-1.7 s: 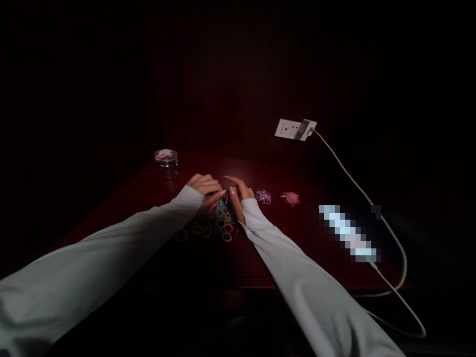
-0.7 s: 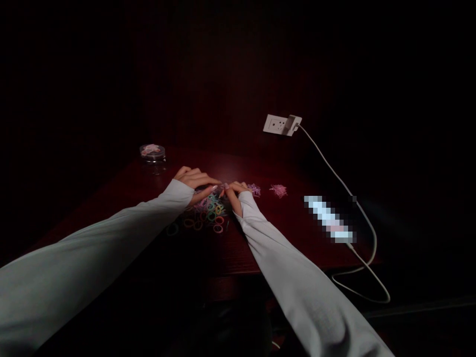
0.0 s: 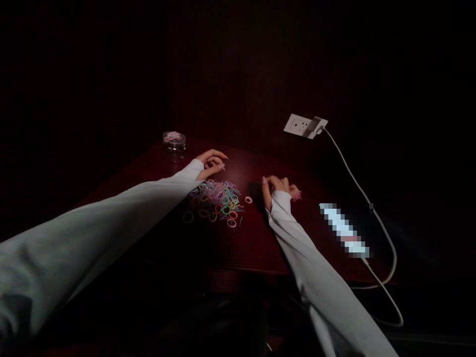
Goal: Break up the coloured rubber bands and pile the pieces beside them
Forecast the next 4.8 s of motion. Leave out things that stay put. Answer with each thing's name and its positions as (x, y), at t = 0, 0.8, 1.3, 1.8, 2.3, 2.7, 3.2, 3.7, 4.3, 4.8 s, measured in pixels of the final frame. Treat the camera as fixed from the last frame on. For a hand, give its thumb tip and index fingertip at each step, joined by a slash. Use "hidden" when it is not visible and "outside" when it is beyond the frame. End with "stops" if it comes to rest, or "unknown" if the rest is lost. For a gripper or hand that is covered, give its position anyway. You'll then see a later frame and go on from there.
left hand: (224, 166)/(225, 161) (227, 177)/(231, 176) (227, 177)/(231, 179) (229, 178)/(232, 182) (230, 178)/(231, 183) (231, 182)/(223, 185) (235, 201)/(224, 193) (232, 182)/(224, 189) stops
right hand: (260, 179)/(259, 186) (225, 194)/(225, 190) (227, 191)/(229, 195) (228, 198)/(225, 193) (228, 197)/(227, 194) (232, 191)/(231, 189) (235, 189)/(233, 187) (238, 187)/(234, 187) stops

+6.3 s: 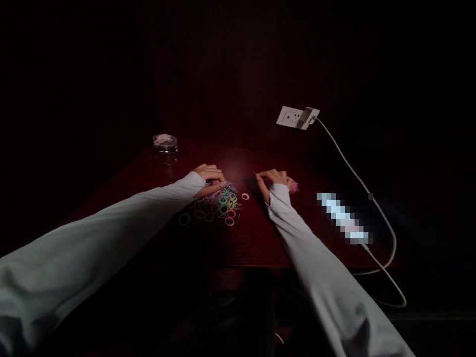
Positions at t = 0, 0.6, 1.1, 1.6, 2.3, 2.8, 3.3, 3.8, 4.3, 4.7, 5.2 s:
pink rubber band: (256, 176) (293, 184) hidden hidden hidden hidden hidden hidden hidden hidden hidden
right hand: (257, 175)/(256, 178) (294, 183)/(295, 187) (276, 177)/(277, 184) (226, 181)/(230, 189) unknown

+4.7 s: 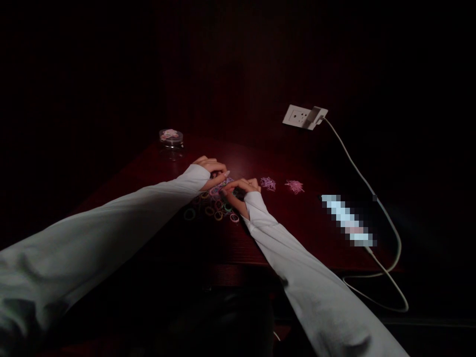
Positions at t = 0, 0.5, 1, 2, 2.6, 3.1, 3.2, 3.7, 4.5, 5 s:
pink rubber band: hidden hidden (219, 203) (233, 179) (230, 183) (270, 176) (280, 179) (280, 178) hidden hidden
right hand: (220, 190)/(218, 191) (215, 213)/(215, 203) (213, 209)/(217, 205) (234, 178)/(231, 187) (228, 182)/(228, 187) (268, 174)/(269, 178) (280, 174)/(279, 179) (279, 175)/(277, 180) (281, 175)/(275, 189) (218, 210)/(216, 203)

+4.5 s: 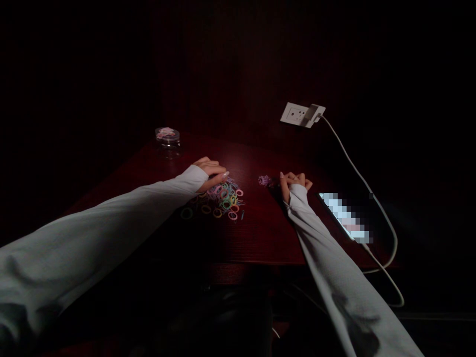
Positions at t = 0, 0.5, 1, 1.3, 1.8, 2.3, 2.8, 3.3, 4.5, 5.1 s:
pink rubber band: hidden hidden (217, 206) (228, 191) (234, 183) (237, 181) (274, 176) (278, 174) hidden hidden
left hand: (226, 173)/(221, 183) (226, 173)/(220, 182) (227, 173)/(221, 183) (227, 174)/(221, 183) (232, 183)/(226, 189) (231, 181)/(227, 185) (228, 180)/(225, 186) (227, 176)/(222, 185) stops
right hand: (279, 173)/(273, 187) (215, 209)/(213, 202) (215, 207)/(214, 205) (226, 191)/(224, 189) (234, 181)/(232, 181) (242, 177)/(240, 182) (274, 171)/(274, 177) (275, 170)/(272, 176) (226, 188)/(226, 185) (230, 213)/(229, 207)

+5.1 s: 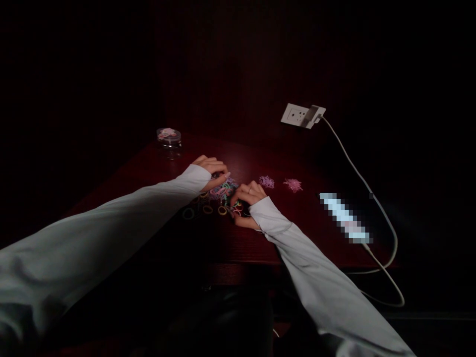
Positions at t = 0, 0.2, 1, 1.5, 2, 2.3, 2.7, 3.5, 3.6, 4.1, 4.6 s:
pink rubber band: hidden hidden hidden (229, 208) (234, 198) (236, 190) (238, 186) (235, 174) (237, 174) (235, 180) (245, 179)
left hand: (228, 174)/(223, 177) (228, 174)/(224, 178) (229, 175)/(224, 179) (229, 176)/(224, 180) (231, 177)/(224, 182) (234, 189)/(225, 192) (234, 185)/(224, 191) (229, 174)/(219, 182) stops
right hand: (231, 213)/(231, 207) (230, 212)/(230, 204) (229, 204)/(229, 205) (227, 209)/(229, 208) (230, 196)/(232, 200) (234, 190)/(236, 195) (237, 186)/(239, 192) unknown

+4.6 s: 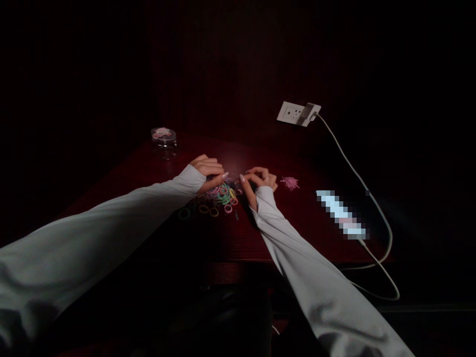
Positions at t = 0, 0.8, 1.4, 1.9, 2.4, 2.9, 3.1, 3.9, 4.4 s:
pink rubber band: (241, 178) (270, 176) hidden hidden hidden hidden hidden hidden hidden
left hand: (226, 173)/(216, 183) (218, 158)/(216, 176) (221, 166)/(224, 170) (224, 169)/(227, 175) (224, 169)/(226, 174) (227, 173)/(223, 179) (227, 173)/(223, 179) (226, 169)/(220, 178) (227, 168)/(222, 178)
right hand: (241, 176)/(239, 181) (269, 175)/(269, 176) (233, 180)/(231, 175) (231, 178)/(231, 180) (232, 177)/(231, 178) (230, 181)/(229, 181) (229, 182)/(228, 179) (225, 187)/(223, 184) (228, 183)/(228, 181)

